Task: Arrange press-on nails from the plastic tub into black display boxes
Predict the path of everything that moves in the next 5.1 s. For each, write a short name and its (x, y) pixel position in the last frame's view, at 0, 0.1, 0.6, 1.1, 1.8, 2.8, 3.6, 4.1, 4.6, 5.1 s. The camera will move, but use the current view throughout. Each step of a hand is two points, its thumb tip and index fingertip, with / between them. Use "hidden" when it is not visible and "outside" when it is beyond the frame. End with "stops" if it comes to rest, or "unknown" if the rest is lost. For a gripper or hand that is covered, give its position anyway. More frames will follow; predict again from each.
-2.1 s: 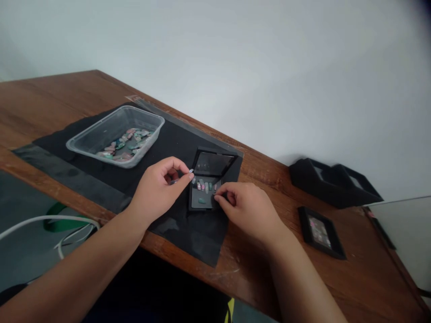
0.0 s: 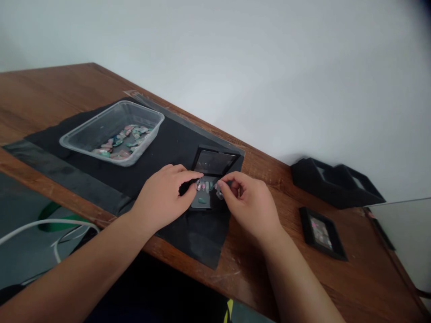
gray-blue press-on nail: hidden hidden hidden hidden hidden (175, 188) (180, 190) (195, 191) (200, 197) (200, 198)
left hand: (197, 183)/(203, 177) (196, 184)/(203, 177) (195, 185)/(197, 179) (195, 184)/(196, 177) (201, 202)/(208, 194) (195, 185)/(199, 178) (176, 191)/(178, 187) (189, 194)/(189, 197) (196, 197)/(202, 196) (195, 198)/(202, 196)
right hand: (221, 184)/(220, 188) (220, 185)/(219, 188) (219, 186)/(219, 188) (221, 182)/(221, 187) (218, 188)/(217, 189) (226, 175)/(226, 187) (211, 188)/(213, 192) (218, 200)/(208, 197) (213, 204)/(204, 198) (213, 205)/(203, 197)

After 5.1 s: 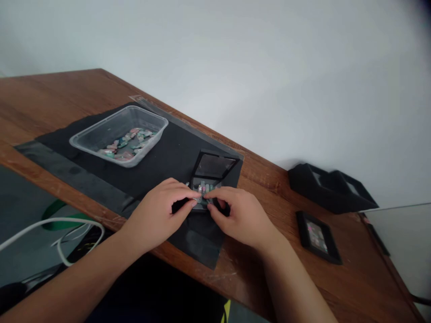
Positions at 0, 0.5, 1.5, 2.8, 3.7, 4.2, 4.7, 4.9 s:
left hand: (195, 199)/(202, 197) (196, 201)/(195, 202) (194, 201)/(193, 205) (196, 201)/(194, 204) (197, 200)/(200, 200) (198, 201)/(205, 197) (200, 207)/(205, 198) (201, 214)/(211, 204)
right hand: (212, 206)/(203, 199) (212, 206)/(209, 202) (219, 195)/(228, 210) (219, 206)/(222, 213) (214, 196)/(206, 192) (213, 197)/(206, 197) (217, 197)/(206, 196) (217, 199)/(203, 199)

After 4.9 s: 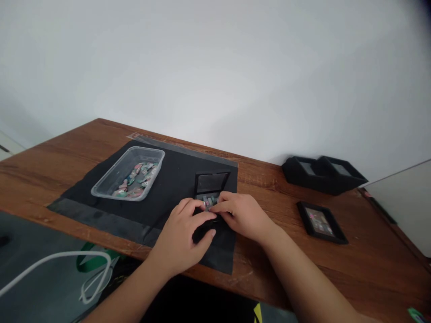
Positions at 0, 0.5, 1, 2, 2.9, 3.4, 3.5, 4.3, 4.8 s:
left hand: (209, 227)/(216, 216) (210, 231)/(215, 213) (205, 224)/(210, 212) (204, 218)/(203, 223) (206, 219)/(211, 213) (200, 216)/(207, 213) (201, 216)/(206, 213) (201, 216)/(203, 212) (210, 219)/(210, 204)
right hand: (221, 210)/(209, 213) (225, 208)/(215, 211) (227, 202)/(216, 205) (222, 209)/(220, 210) (218, 214)/(216, 208) (233, 206)/(228, 206) (232, 207)/(227, 207) (222, 211)/(221, 206) (221, 213)/(218, 205)

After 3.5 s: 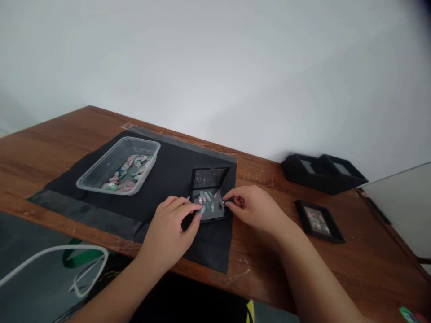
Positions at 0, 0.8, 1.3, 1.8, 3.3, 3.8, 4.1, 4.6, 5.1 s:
left hand: (197, 212)/(202, 210) (197, 213)/(200, 208) (206, 216)/(207, 200) (207, 217)/(204, 194) (193, 210)/(201, 212) (194, 212)/(195, 211) (195, 214)/(198, 213) (197, 216)/(199, 214) (200, 218)/(199, 216)
right hand: (230, 204)/(224, 203) (219, 208)/(218, 202) (218, 209)/(215, 202) (218, 209)/(215, 202) (210, 212)/(207, 205) (208, 213)/(201, 210) (209, 212)/(199, 210) (208, 213)/(192, 208) (206, 219)/(195, 212)

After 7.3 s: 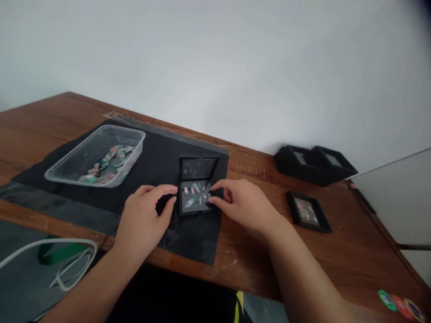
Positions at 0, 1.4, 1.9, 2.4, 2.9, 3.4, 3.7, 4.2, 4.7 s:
left hand: (173, 197)/(177, 190) (172, 182)/(165, 162) (189, 194)/(176, 163) (190, 193)/(186, 178) (178, 196)/(185, 180) (183, 196)/(186, 179) (187, 197)/(186, 179) stops
right hand: (212, 199)/(212, 194) (221, 172)/(219, 160) (213, 178)/(217, 153) (202, 184)/(206, 172) (209, 186)/(206, 176) (209, 187)/(207, 177) (207, 189)/(206, 178) (209, 189)/(205, 175) (209, 195)/(207, 176)

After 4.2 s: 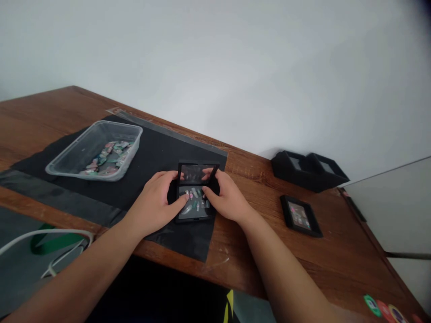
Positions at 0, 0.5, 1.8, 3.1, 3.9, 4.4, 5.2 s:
right hand: (206, 188)/(203, 173) (206, 193)/(204, 175) (212, 185)/(211, 184) (206, 185)/(212, 177) (205, 192)/(215, 183) stops

